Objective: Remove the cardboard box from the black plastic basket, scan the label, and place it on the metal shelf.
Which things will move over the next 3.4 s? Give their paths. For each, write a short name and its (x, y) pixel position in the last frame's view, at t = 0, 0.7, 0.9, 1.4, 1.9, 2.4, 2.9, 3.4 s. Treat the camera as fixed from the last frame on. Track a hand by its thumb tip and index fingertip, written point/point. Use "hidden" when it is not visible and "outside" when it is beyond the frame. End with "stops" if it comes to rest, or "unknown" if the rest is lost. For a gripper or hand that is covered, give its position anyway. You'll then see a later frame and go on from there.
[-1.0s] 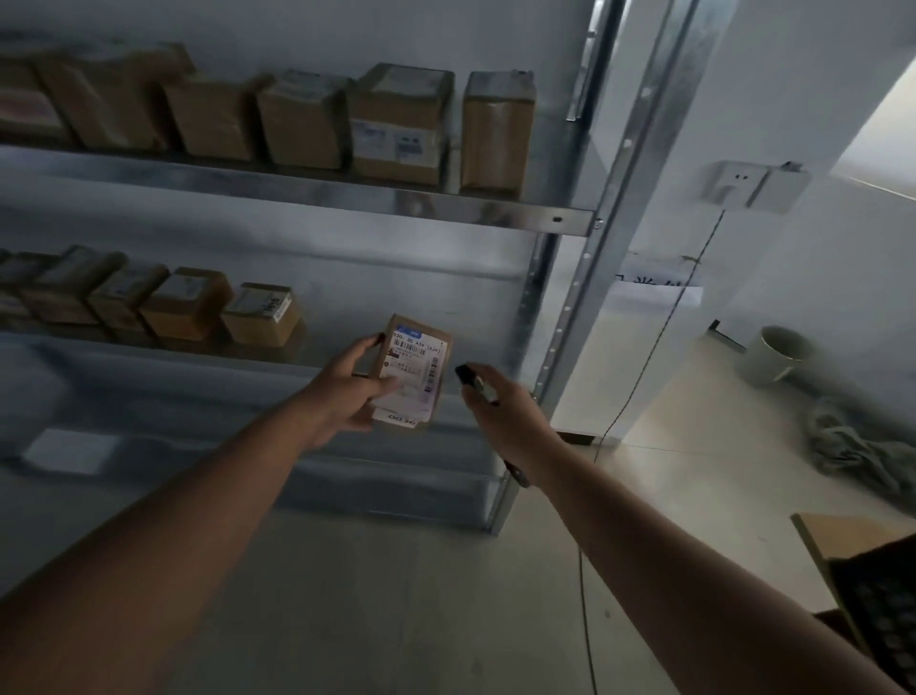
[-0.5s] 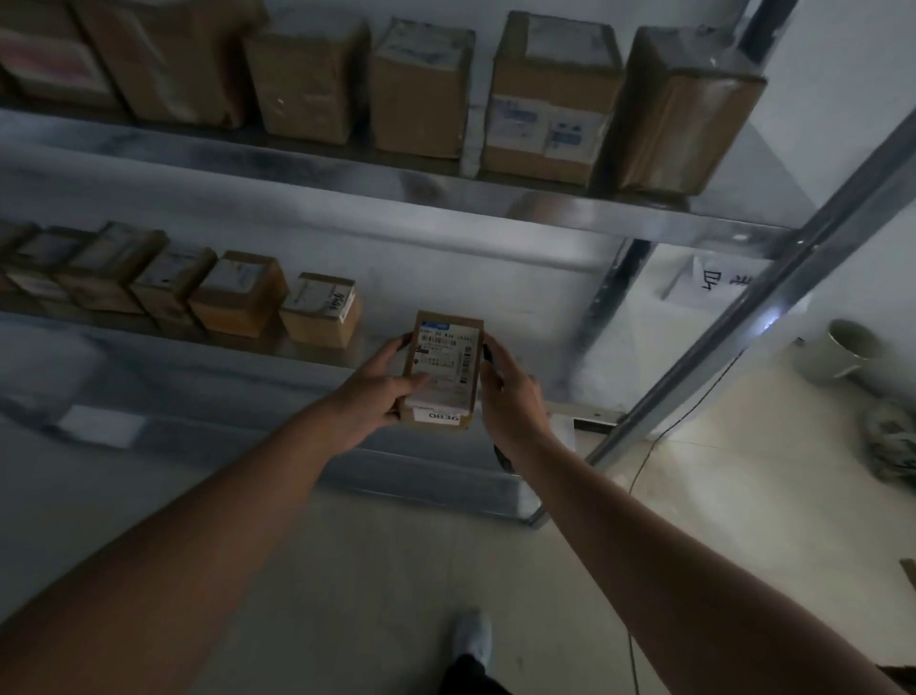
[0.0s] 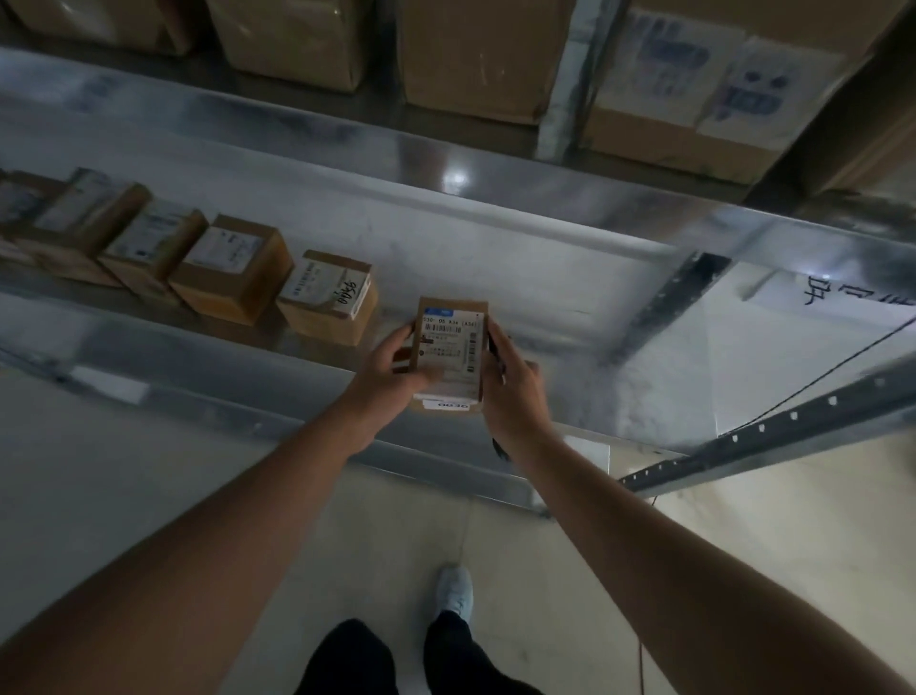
small cardboard box with white and blue label: (449, 354) (436, 323) (439, 320) (437, 318) (428, 311) stops
black handheld barcode scanner: (495, 375) (469, 345) (473, 341) (499, 330) (598, 350) (704, 354) (660, 349) (639, 357)
left hand: (445, 372)/(439, 329) (418, 323)/(412, 282) (419, 319)/(415, 278) (431, 319)/(434, 271) (506, 329)/(518, 278) (601, 344)/(606, 294) (581, 334)/(588, 293) (566, 333)/(572, 295)
right hand: (488, 348)/(488, 315) (464, 312)/(468, 292) (467, 309)/(472, 290) (490, 312)/(500, 288) (579, 334)/(597, 301) (675, 340)/(686, 307) (640, 346)/(649, 313) (612, 359)/(620, 323)

